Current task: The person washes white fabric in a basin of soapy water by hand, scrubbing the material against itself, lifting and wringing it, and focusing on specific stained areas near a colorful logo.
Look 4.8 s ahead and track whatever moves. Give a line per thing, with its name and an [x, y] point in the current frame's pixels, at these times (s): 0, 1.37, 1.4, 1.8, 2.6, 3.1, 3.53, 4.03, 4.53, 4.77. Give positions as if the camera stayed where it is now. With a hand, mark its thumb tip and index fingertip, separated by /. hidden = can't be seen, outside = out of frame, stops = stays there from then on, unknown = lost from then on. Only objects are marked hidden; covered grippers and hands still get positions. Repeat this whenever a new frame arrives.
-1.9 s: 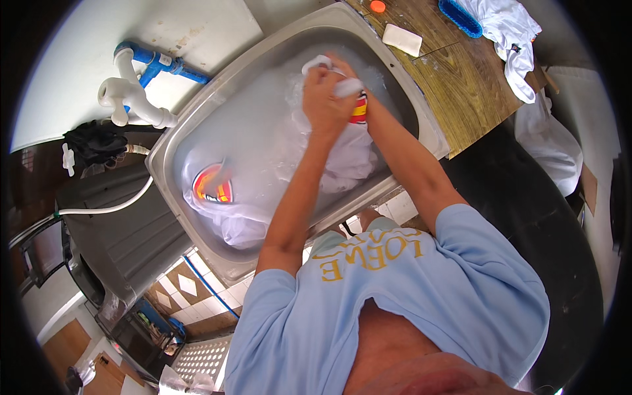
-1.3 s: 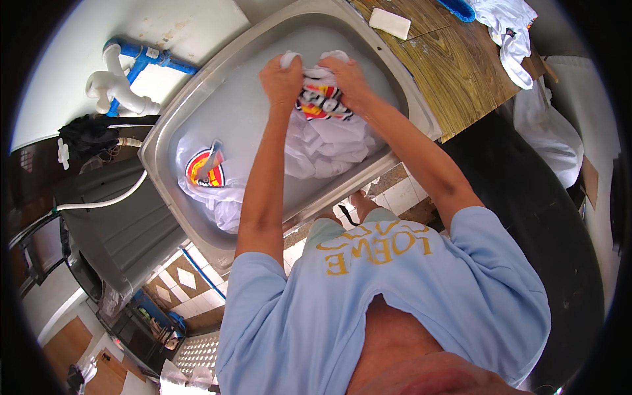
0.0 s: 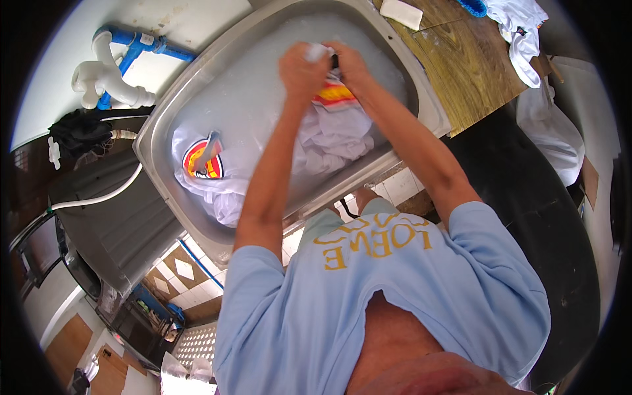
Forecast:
white shirt with colorful logo: [334, 114] [327, 113] [329, 114] [321, 109] [326, 78] [313, 88] [319, 88] [323, 106] stops
left hand: [320, 54]/[311, 54] [325, 54]/[314, 60] [326, 54]/[315, 61] [299, 80]/[281, 65] [320, 72]/[310, 68] [304, 80]/[292, 69] [314, 91]/[310, 65] [299, 79]/[288, 85] [261, 57]/[257, 65] [255, 55]/[250, 62]
right hand: [320, 49]/[320, 49] [328, 44]/[311, 51] [329, 43]/[312, 49] [350, 82]/[353, 74] [304, 72]/[294, 70] [309, 76]/[306, 78] [333, 76]/[339, 65] [310, 38]/[327, 27] [330, 58]/[337, 62] [329, 22]/[327, 26]

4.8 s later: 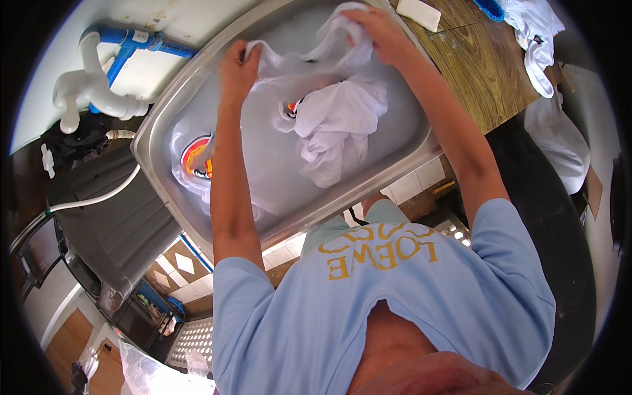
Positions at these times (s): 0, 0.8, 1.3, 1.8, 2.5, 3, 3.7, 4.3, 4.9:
white shirt with colorful logo: [334, 107] [327, 75] [360, 61] [319, 85] [349, 64] [322, 91] [362, 89] [319, 117] [73, 305]
left hand: [262, 50]/[256, 57] [333, 85]/[278, 40] [311, 50]/[308, 34] [295, 100]/[224, 36] [346, 60]/[307, 38] [268, 101]/[281, 78] [398, 100]/[392, 89] [381, 124]/[377, 117] [63, 324]/[67, 323]
right hand: [343, 18]/[340, 22] outside unknown

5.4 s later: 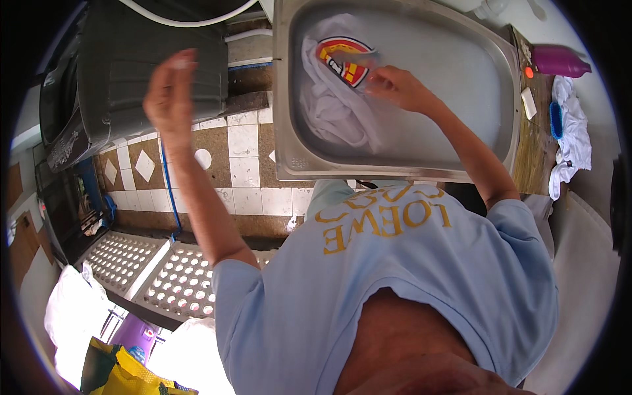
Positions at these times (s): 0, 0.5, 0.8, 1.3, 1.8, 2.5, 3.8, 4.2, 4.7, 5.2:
white shirt with colorful logo: [339, 81] [339, 81] [330, 81] [349, 75] [351, 79] [362, 66] [372, 78] [379, 86] stops
left hand: [183, 62]/[186, 51] [280, 94]/[280, 88] [325, 101]/[314, 99] [311, 97]/[307, 94] [296, 87]/[297, 81] [339, 126]/[336, 114] [382, 140]/[389, 134] [390, 155]/[397, 146] [393, 149]/[396, 139] [397, 148]/[394, 136]
right hand: [371, 88]/[370, 79] [367, 54]/[366, 45] [348, 48]/[347, 37] [384, 36]/[378, 35] [403, 32]/[398, 31] [419, 37]/[414, 33] [365, 50]/[362, 39] [411, 41]/[410, 45] [416, 44]/[417, 40] [403, 15]/[404, 9]

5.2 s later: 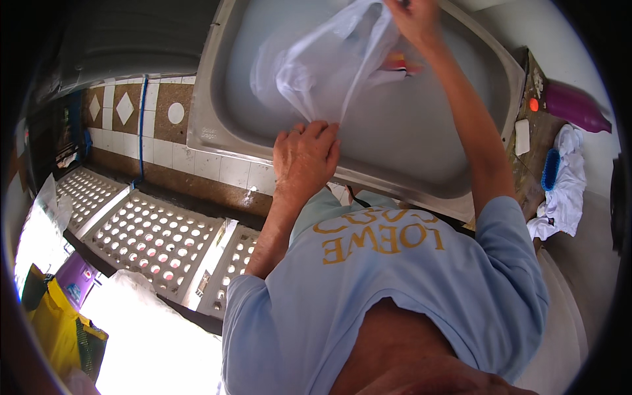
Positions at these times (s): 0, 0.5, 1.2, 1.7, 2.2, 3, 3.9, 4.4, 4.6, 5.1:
white shirt with colorful logo: [326, 64] [339, 63] [345, 59] [333, 53] [365, 51] [347, 69] [371, 73] [370, 88] [327, 62] [376, 86]
left hand: [333, 141]/[335, 127] [322, 101]/[312, 90] [272, 46]/[274, 47] [273, 25]/[259, 20] [364, 34]/[363, 16] [324, 49]/[318, 25] [396, 36]/[393, 43] [411, 62]/[405, 61] [411, 75]/[407, 71] [414, 69]/[411, 73]
right hand: outside [430, 29]/[431, 23] [429, 28]/[432, 22] [424, 7]/[424, 4] [380, 3]/outside [401, 54]/[405, 49] [432, 66]/[435, 60] [421, 74]/[425, 72] [418, 79]/[423, 79] [436, 88]/[435, 87]

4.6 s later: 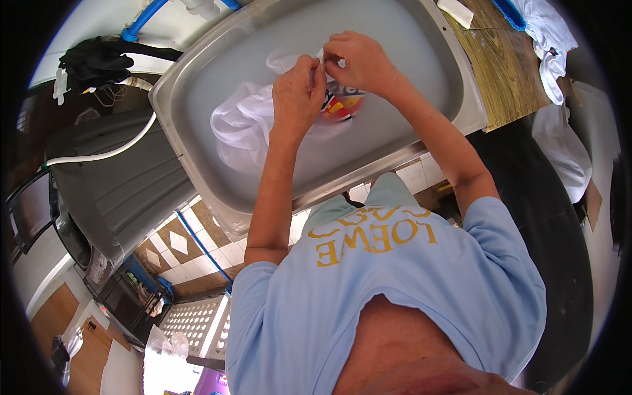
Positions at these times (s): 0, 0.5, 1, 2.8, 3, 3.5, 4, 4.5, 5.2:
white shirt with colorful logo: [265, 118] [310, 99] [337, 75] [326, 74] [325, 75] [320, 94] [297, 94] [309, 89] [286, 98]
left hand: [322, 67]/[317, 67] [318, 61]/[321, 66] [346, 26]/[350, 34] [319, 15]/[321, 23] [324, 28]/[317, 41] [349, 14]/[353, 32] [342, 14]/[338, 25] [335, 16]/[327, 31] [329, 33]/[322, 59]
right hand: [332, 62]/[334, 58] [351, 53]/[350, 53] outside [378, 24]/[380, 36] [380, 19]/[389, 31] [346, 20]/[343, 30] [356, 14]/[343, 22] [340, 22]/[328, 36] [320, 31]/[310, 52]

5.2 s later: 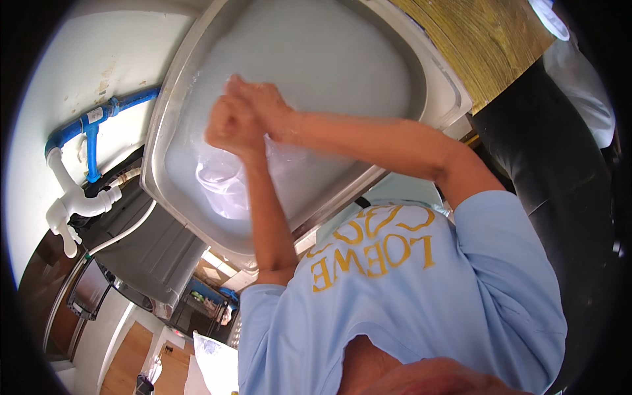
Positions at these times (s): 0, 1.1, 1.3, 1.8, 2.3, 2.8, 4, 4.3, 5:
white shirt with colorful logo: [229, 173] [276, 144] [267, 139] [246, 152] [259, 129] [261, 136] [249, 128] [264, 101] [257, 54]
left hand: [234, 85]/[244, 115] [270, 107]/[261, 116] [257, 103]/[255, 108] [293, 49]/[292, 67] [224, 50]/[230, 70] [254, 76]/[257, 73] [260, 15]/[276, 11] outside outside
right hand: [232, 79]/[235, 105] [309, 66]/[312, 59] [295, 61]/[294, 61] [256, 51]/[252, 67] [251, 35]/[266, 50] [260, 14]/[279, 33] [312, 24]/[288, 42] [304, 24]/[291, 31] outside/[271, 4]

